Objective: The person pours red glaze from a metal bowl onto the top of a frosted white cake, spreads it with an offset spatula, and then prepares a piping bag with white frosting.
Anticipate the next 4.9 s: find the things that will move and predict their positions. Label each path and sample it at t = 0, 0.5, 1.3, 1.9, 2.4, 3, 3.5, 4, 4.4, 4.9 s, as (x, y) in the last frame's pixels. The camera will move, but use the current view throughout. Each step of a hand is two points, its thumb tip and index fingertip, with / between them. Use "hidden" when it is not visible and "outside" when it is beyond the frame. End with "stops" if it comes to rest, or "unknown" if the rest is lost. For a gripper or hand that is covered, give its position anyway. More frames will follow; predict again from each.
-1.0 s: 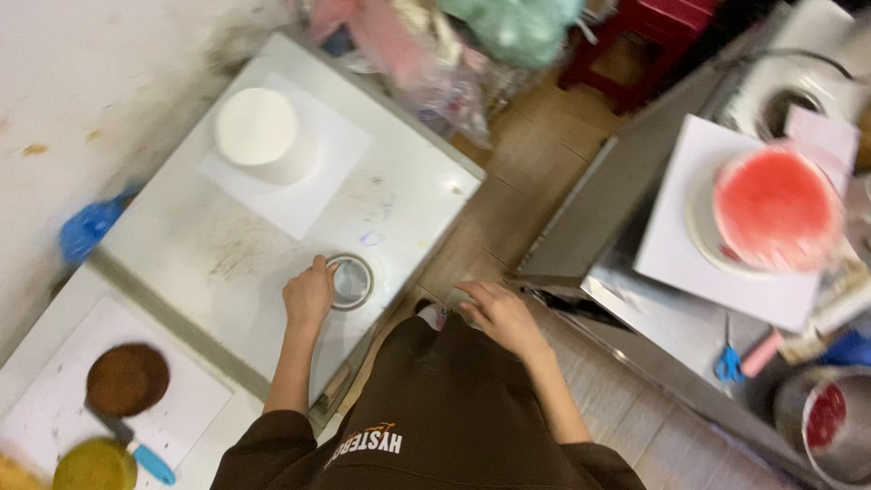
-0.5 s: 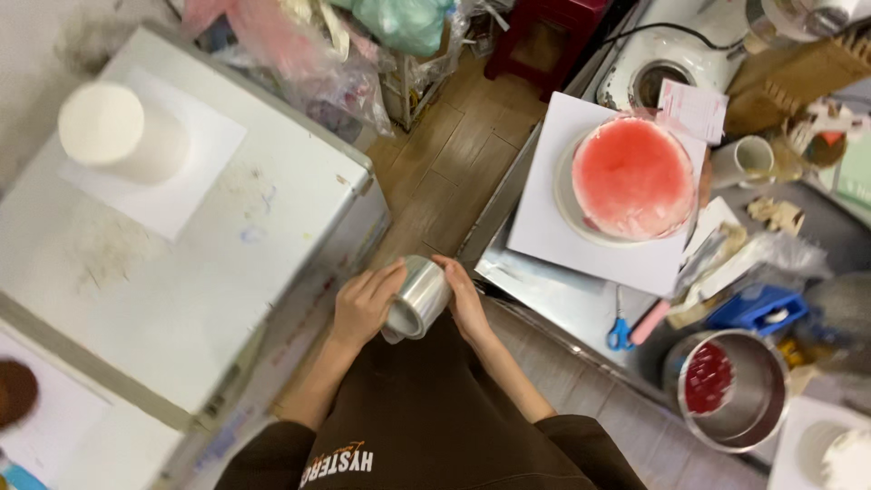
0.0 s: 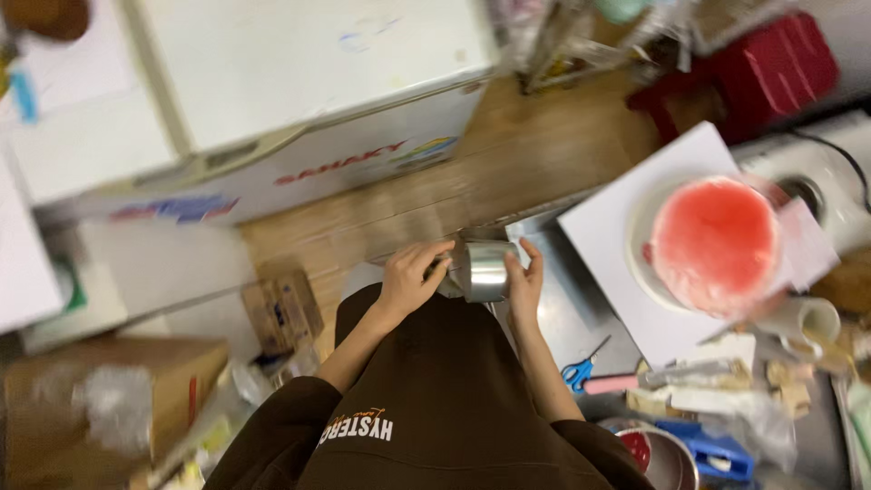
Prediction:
roll of clear plastic film: (483, 269) (388, 321) outside outside hidden hidden hidden hidden hidden hidden
crumpled beige paper towel: hidden hidden hidden hidden hidden hidden (725, 425) (725, 425) (725, 425) (698, 414)
clear plastic strip: hidden hidden hidden hidden (367, 319) (442, 263) (476, 276) (533, 303) (546, 300) (538, 297)
left hand: (449, 262)/(451, 246) (381, 329)/(370, 330) outside outside (344, 350)/(312, 331) (439, 292)/(436, 255) (477, 279)/(501, 251) (551, 321)/(571, 309) (592, 374)/(603, 365) (614, 403)/(629, 403)
right hand: (508, 256)/(517, 240) (405, 282)/(401, 269) outside (332, 448)/(315, 427) (387, 353)/(374, 332) (457, 310)/(462, 283) (487, 298)/(507, 285) (630, 425)/(633, 424) (727, 439)/(731, 435) (708, 418)/(707, 416)

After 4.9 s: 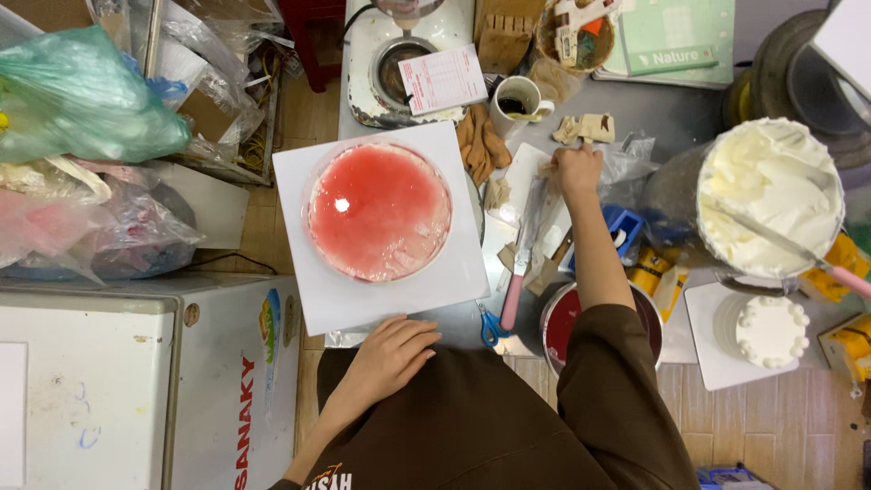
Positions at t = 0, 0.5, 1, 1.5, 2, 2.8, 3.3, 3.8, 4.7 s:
piping bag with white frosting: (612, 166) (612, 166) (612, 166) (612, 166) (591, 191) (522, 357) outside outside hidden
crumpled beige paper towel: (551, 171) (496, 198) (487, 234) (569, 138) (555, 152) stops
left hand: (429, 354)/(435, 337) (443, 353)/(450, 336) (434, 355)/(442, 338) (432, 358)/(442, 343) (429, 365)/(437, 350) (441, 437)/(439, 406) outside outside (468, 437)/(474, 406)
right hand: (556, 165)/(555, 165) (506, 192)/(506, 186) (485, 236)/(483, 225) (582, 143)/(600, 128) (562, 208)/(575, 208) (420, 388)/(434, 359) outside/(198, 465) (257, 443)/(237, 418) outside

